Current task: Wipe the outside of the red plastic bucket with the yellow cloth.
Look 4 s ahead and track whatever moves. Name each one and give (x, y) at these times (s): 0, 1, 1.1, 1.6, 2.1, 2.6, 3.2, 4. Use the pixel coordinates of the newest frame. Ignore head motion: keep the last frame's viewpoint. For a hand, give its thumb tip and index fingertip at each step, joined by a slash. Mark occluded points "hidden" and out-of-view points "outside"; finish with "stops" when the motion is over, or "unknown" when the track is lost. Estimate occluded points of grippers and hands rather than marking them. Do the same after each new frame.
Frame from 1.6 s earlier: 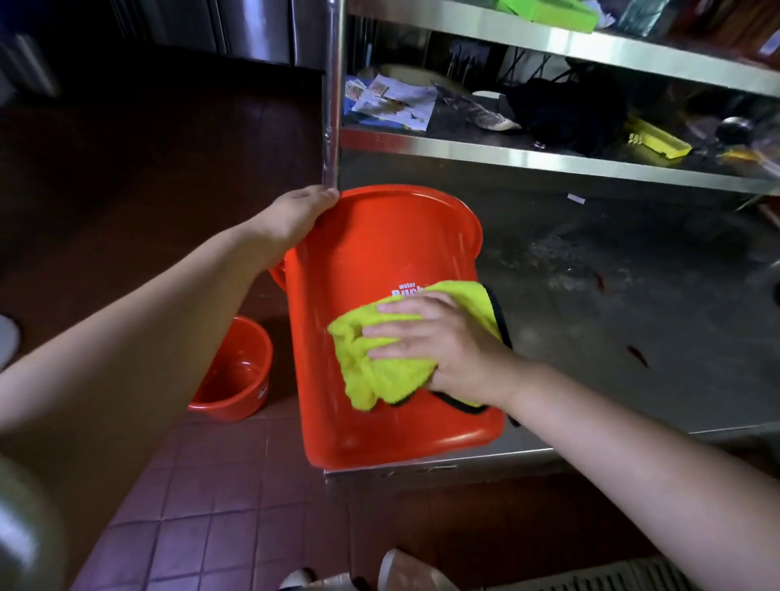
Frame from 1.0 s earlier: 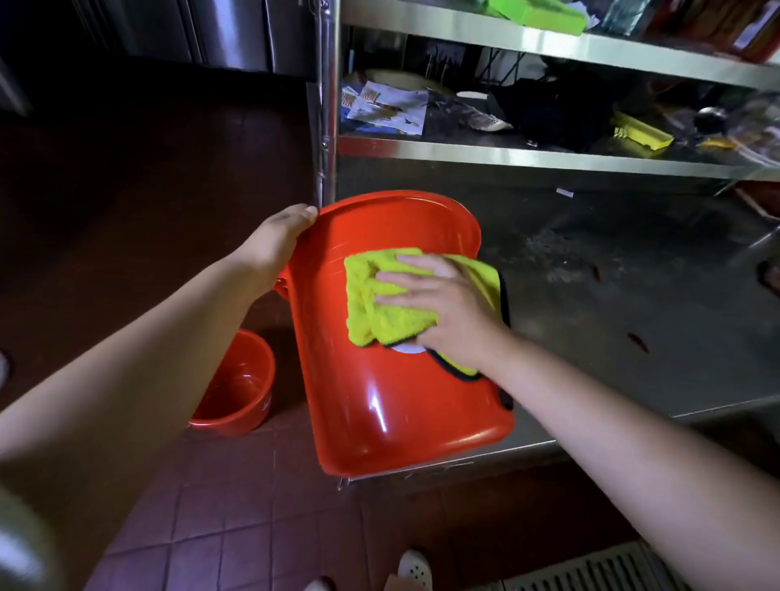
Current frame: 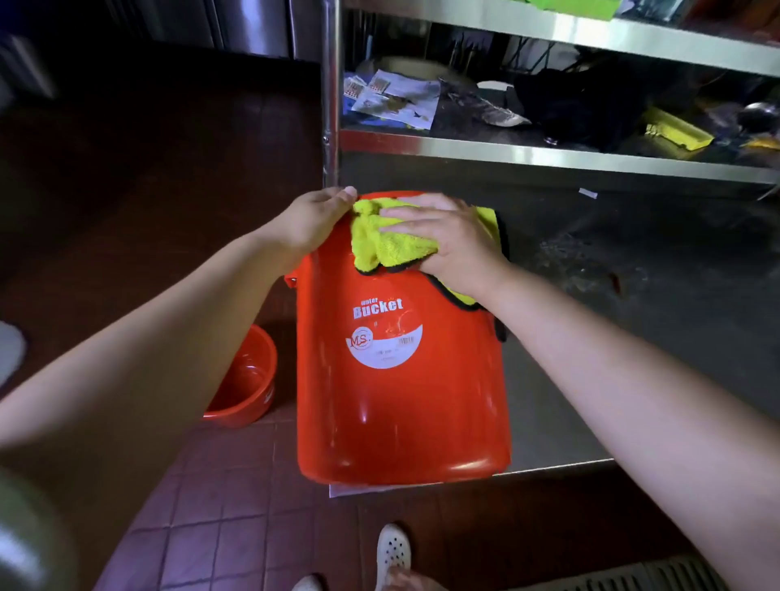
red plastic bucket: (400, 339) (399, 340) (402, 337) (386, 337) (406, 350) (401, 343) (418, 333) (413, 332)
yellow cloth with black trim: (423, 246) (431, 240) (428, 240) (421, 393) (433, 258) (433, 373) (434, 239) (456, 377)
left hand: (355, 188)/(367, 205) (328, 193)/(337, 196) (323, 195)/(334, 199) (352, 191)/(361, 191) (358, 203)/(369, 212) (317, 217)/(334, 224) (328, 196)/(344, 224) (383, 186)/(376, 184)
right hand: (422, 260)/(384, 226) (437, 264)/(397, 224) (428, 261)/(388, 222) (397, 430)/(373, 409) (439, 276)/(401, 250) (411, 414)/(389, 390) (439, 256)/(402, 229) (461, 401)/(418, 388)

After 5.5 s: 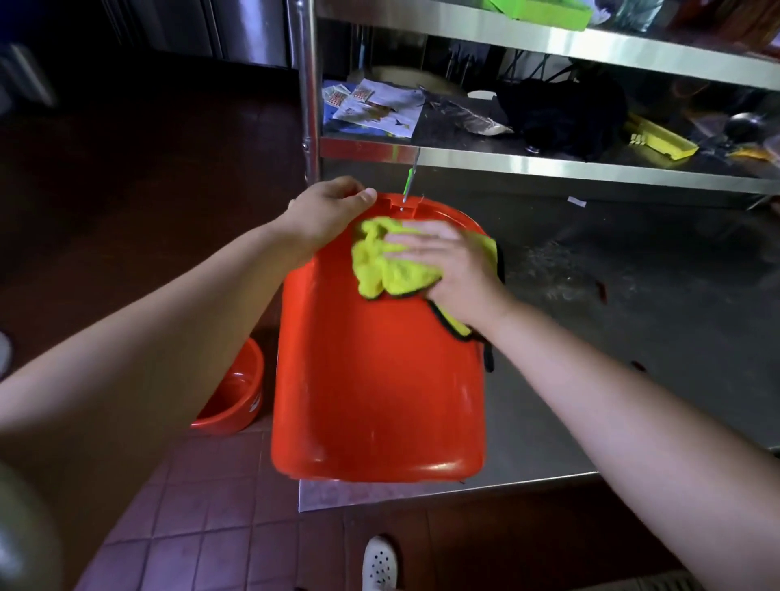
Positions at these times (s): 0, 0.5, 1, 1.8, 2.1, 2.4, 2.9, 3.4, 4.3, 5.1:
red plastic bucket: (381, 339) (374, 337) (378, 338) (375, 343) (359, 341) (362, 355) (348, 357) (348, 355) (351, 365) (311, 407)
yellow cloth with black trim: (420, 268) (401, 346) (410, 278) (416, 386) (395, 376) (389, 273) (380, 285) (406, 315) (432, 406) (332, 401)
left hand: (378, 187)/(376, 204) (326, 195)/(333, 203) (319, 197)/(328, 205) (314, 179)/(300, 154) (353, 182)/(342, 190) (323, 192)/(326, 204) (272, 214)/(268, 241) (256, 229)/(256, 258) (265, 273)/(257, 288) (215, 262)/(237, 311)
right hand: (428, 281)/(391, 256) (385, 368)/(359, 348) (417, 297)/(375, 263) (407, 414)/(365, 393) (392, 406)/(351, 386) (395, 293)/(352, 256) (339, 318)/(337, 259) (389, 332)/(370, 280) (415, 443)/(387, 377) (315, 460)/(267, 390)

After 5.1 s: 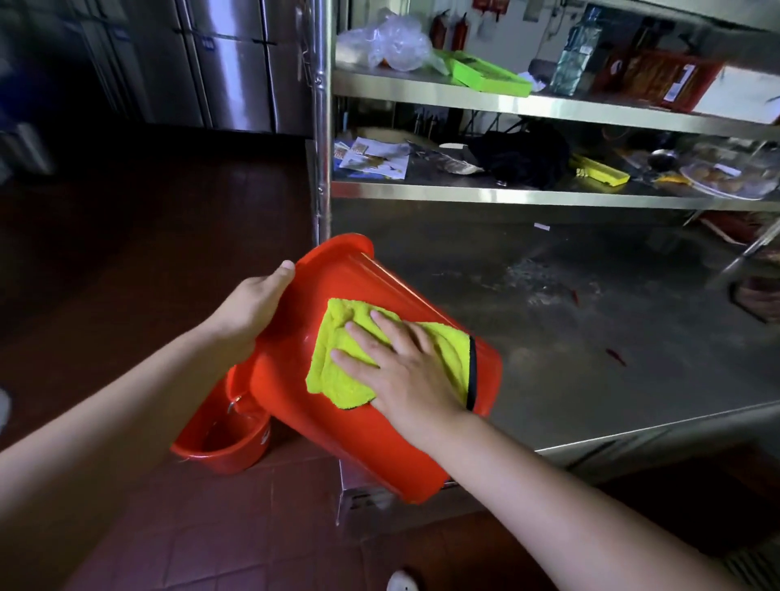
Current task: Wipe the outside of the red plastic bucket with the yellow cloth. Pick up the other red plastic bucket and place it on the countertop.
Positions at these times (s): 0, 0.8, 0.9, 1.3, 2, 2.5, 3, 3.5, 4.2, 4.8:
red plastic bucket: (366, 366) (395, 335) (388, 335) (398, 333) (391, 332) (174, 380) (5, 537) (72, 527) (113, 525) (113, 525)
red plastic bucket: (223, 429) (223, 429) (223, 429) (223, 429) (223, 429) (223, 429) (223, 429) (223, 429) (223, 429) (183, 382)
yellow cloth with black trim: (384, 356) (473, 292) (464, 294) (383, 288) (459, 273) (355, 307) (202, 384) (223, 439) (237, 441) (255, 418)
left hand: (294, 260)/(306, 297) (324, 275)/(340, 291) (323, 251)/(341, 288) (315, 270)/(342, 291) (317, 294)/(328, 308) (86, 386)/(76, 357) (43, 505)/(42, 495) (107, 554)/(110, 534) (183, 540)/(157, 534) (213, 436)/(211, 440)
right hand: (373, 405)/(337, 348) (443, 290)/(445, 266) (427, 301)/(433, 275) (353, 300)/(344, 262) (443, 258)/(446, 267) (338, 298)/(336, 295) (187, 380)/(182, 371) (212, 441)/(215, 436) (228, 439)/(230, 438) (248, 414)/(249, 411)

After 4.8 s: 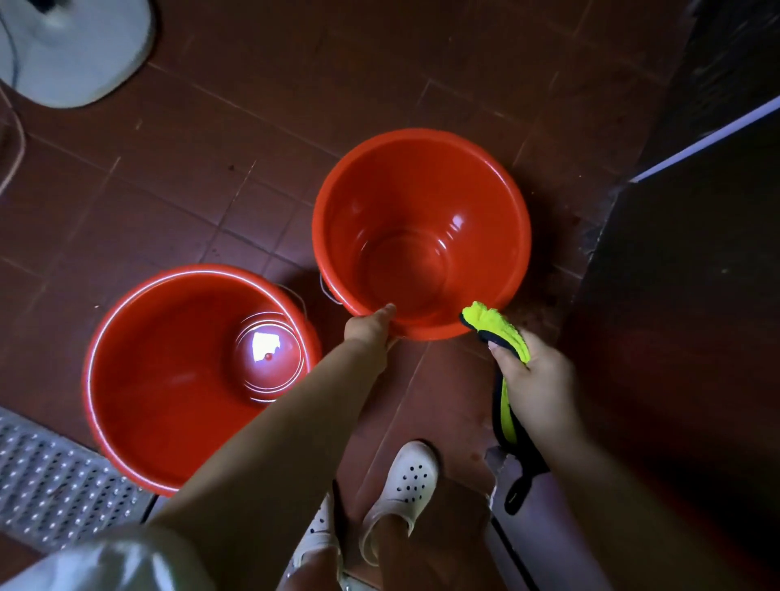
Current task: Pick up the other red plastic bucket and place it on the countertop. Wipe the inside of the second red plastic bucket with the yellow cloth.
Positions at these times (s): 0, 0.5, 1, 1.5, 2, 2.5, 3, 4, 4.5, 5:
red plastic bucket: (422, 234) (574, 152) hidden hidden hidden hidden hidden hidden hidden hidden
yellow cloth with black trim: (502, 362) outside hidden hidden hidden hidden hidden hidden hidden hidden
left hand: (396, 308)/(390, 311) (407, 318)/(406, 311) unknown
right hand: (491, 344)/(492, 331) outside unknown

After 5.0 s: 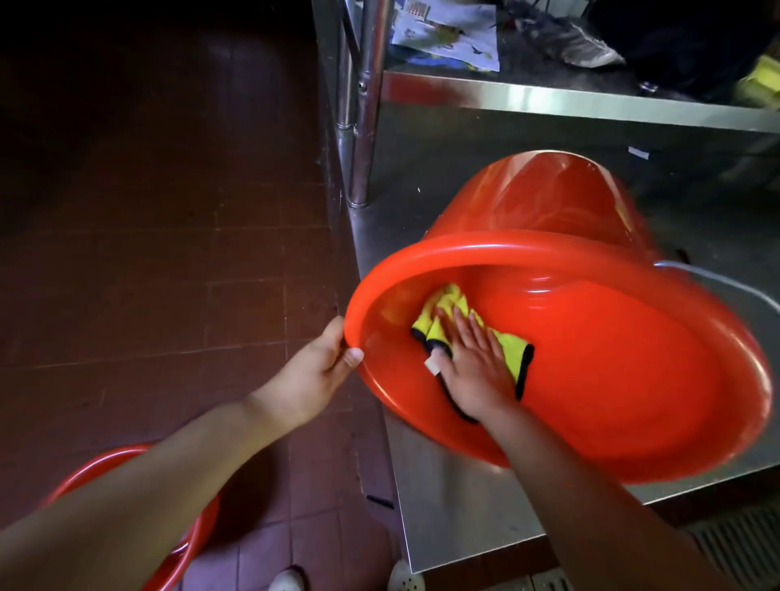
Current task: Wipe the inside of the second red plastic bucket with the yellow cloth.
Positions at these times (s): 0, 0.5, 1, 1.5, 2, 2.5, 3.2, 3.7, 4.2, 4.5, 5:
red plastic bucket: (556, 320) (555, 337) (559, 337) (536, 322) (555, 332) (542, 321) (566, 341) (543, 338) (549, 355) (547, 349) (534, 339)
yellow cloth with black trim: (469, 344) (491, 324) (437, 366) (483, 311) (427, 380) (495, 314) (443, 372) (492, 312) (411, 378) (459, 341) (485, 320)
left hand: (366, 345)/(368, 334) (372, 381)/(382, 361) (371, 363)/(370, 357) (363, 350)/(365, 329) (371, 360)/(375, 342) (380, 323)/(377, 286) (372, 370)/(374, 367) (346, 327)/(342, 307) (341, 356)/(343, 347) (348, 333)/(346, 317) (336, 362)/(329, 345)
right hand: (435, 347)/(444, 308) (448, 310)/(478, 288) (405, 377)/(425, 326) (445, 305)/(471, 281) (385, 398)/(408, 341) (452, 310)/(480, 285) (408, 387)/(421, 334) (454, 314)/(469, 290) (371, 403)/(389, 348) (426, 347)/(437, 313) (445, 320)/(459, 292)

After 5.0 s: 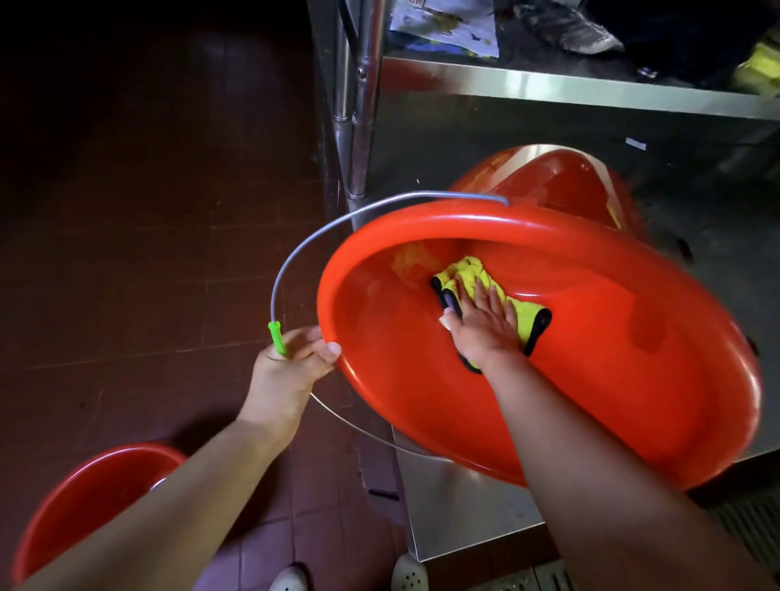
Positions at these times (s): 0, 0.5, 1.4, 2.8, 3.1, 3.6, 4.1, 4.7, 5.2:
red plastic bucket: (540, 319) (549, 329) (573, 347) (599, 340) (583, 331) (583, 335) (566, 321) (555, 333) (546, 322)
yellow cloth with black trim: (487, 307) (447, 352) (442, 383) (489, 354) (518, 321) (457, 395) (502, 313) (430, 373) (501, 312)
left hand: (339, 347)/(332, 330) (344, 331)/(334, 313) (368, 352)/(362, 346) (398, 358)/(391, 341) (397, 365)/(386, 336) (398, 382)/(393, 359) (369, 329)/(352, 318) (360, 368)/(368, 348) (342, 323)/(348, 313)
right hand: (447, 308)/(460, 280) (413, 368)/(421, 322) (398, 397)/(407, 348) (453, 352)/(459, 317) (480, 311)/(489, 287) (416, 414)/(424, 362) (464, 314)/(471, 284) (389, 395)/(396, 341) (464, 309)/(472, 279)

